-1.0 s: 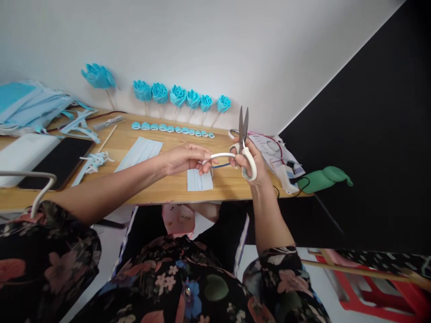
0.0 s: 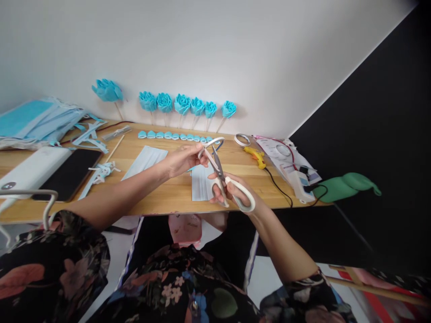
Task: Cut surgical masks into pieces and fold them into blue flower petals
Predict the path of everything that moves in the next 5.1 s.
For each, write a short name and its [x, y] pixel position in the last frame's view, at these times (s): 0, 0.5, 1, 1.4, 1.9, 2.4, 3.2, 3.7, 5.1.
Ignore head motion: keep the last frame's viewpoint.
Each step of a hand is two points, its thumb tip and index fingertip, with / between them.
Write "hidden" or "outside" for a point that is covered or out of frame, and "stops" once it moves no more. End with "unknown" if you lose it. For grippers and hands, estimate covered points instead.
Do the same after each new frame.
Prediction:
white-handled scissors: [224, 182] [228, 178] [252, 179] [251, 180] [243, 172] [247, 175] stops
thin white tape roll: [211, 148] [220, 149] [234, 161] stops
folded blue mask petal: hidden hidden hidden [190, 166] [190, 166] [190, 166] [190, 166] [188, 151] [186, 149]
left hand: [204, 144]/[205, 159] [213, 158]/[209, 167] [240, 170]/[237, 168] [249, 160]/[243, 165] [232, 160]/[223, 162] [215, 151]/[212, 155] [185, 148]/[188, 147] [189, 153]/[185, 158] [190, 152]/[186, 156]
right hand: [226, 184]/[209, 178] [232, 177]/[213, 176] [255, 179]/[239, 175] [249, 181]/[241, 177] [249, 176]/[248, 169] [218, 147]/[218, 152] [193, 160]/[185, 150] [195, 145]/[191, 134] [192, 150]/[190, 152]

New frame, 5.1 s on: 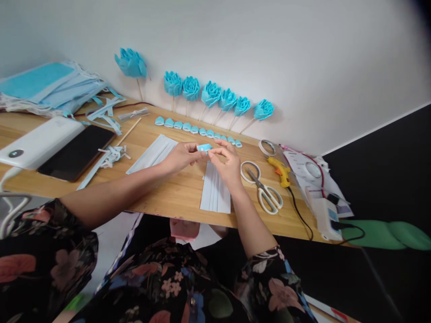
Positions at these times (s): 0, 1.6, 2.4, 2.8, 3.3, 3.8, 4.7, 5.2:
right hand: [211, 152]/[209, 153] [210, 152]/[211, 138] [325, 151]/[303, 133] [208, 151]/[209, 135] [214, 143]/[210, 133] [219, 141]/[214, 134] [210, 146]/[211, 151] [218, 141]/[210, 149]

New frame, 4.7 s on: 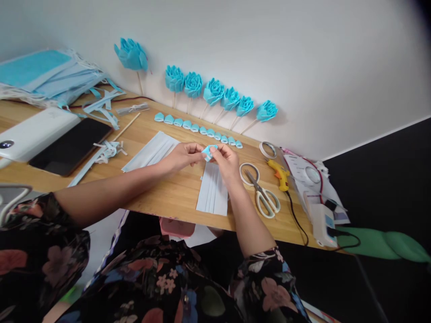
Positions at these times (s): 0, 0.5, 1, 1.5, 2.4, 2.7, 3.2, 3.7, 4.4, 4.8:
folded blue mask petal: [209, 153] [204, 143] [204, 146] [205, 154] [206, 145] [204, 148] [204, 151] [207, 147] [215, 138] [249, 141]
left hand: [208, 156]/[203, 157] [202, 148]/[198, 152] [205, 149]/[200, 151] [207, 156]/[200, 158] [203, 148]/[199, 151] [204, 150]/[199, 152] [204, 151]/[198, 154] [204, 149]/[201, 149] [200, 147]/[201, 144] [203, 151]/[204, 150]
right hand: [209, 146]/[209, 151] [218, 141]/[209, 149] [205, 152]/[209, 158] [209, 148]/[208, 155] [208, 148]/[208, 140] [203, 153]/[204, 139] [214, 145]/[210, 138] [209, 149]/[209, 138] [218, 144]/[220, 137] [256, 146]/[252, 144]

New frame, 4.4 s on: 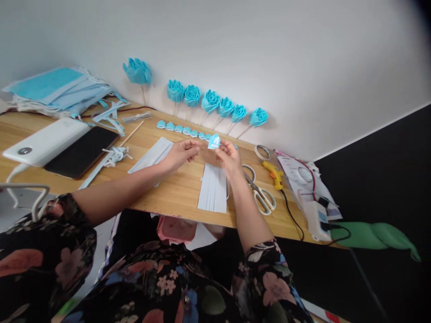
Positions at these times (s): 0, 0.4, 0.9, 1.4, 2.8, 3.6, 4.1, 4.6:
folded blue mask petal: [214, 142] [245, 145] [242, 150] stops
pale surgical mask with ear loop: [213, 188] [213, 188] [213, 188] [213, 188] [213, 188] [208, 164] [198, 143] [211, 163]
left hand: [200, 150]/[201, 147] [203, 154]/[204, 152] [203, 154]/[204, 153] [204, 154]/[204, 153] [205, 155]/[203, 158] [209, 161]/[209, 156] [201, 142]/[201, 142] [212, 162]/[213, 162]
right hand: [216, 146]/[219, 140] [252, 148]/[248, 147] [244, 151]/[243, 147] [246, 149]/[242, 146] unknown

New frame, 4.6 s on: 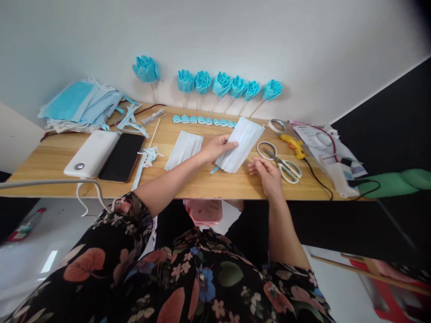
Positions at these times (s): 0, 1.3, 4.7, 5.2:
pale surgical mask with ear loop: [240, 145] [241, 150] [221, 155] [219, 156]
right hand: [256, 162]/[252, 159] [263, 136]/[251, 136] [233, 144]/[238, 148] [233, 143]/[238, 149]

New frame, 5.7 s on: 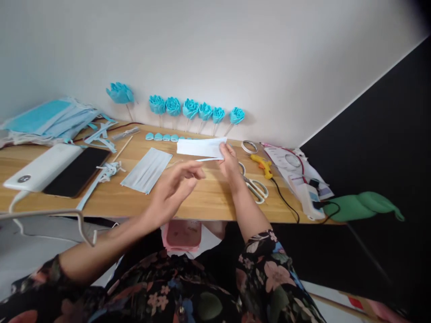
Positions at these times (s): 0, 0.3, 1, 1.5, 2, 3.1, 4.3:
pale surgical mask with ear loop: [201, 147] [199, 142] [199, 159] [198, 157] [190, 153] [196, 153] [192, 152]
left hand: [198, 178]/[203, 168] [194, 144]/[194, 143] [195, 143]/[196, 150] [184, 135]/[188, 143] [185, 136]/[187, 146] [195, 147]/[191, 144] [191, 142]/[193, 141]
right hand: [221, 143]/[216, 146] [216, 146]/[214, 147] [210, 148]/[214, 159] [217, 144]/[211, 152] [202, 154]/[199, 145] [209, 150]/[206, 146] [200, 155]/[202, 143]

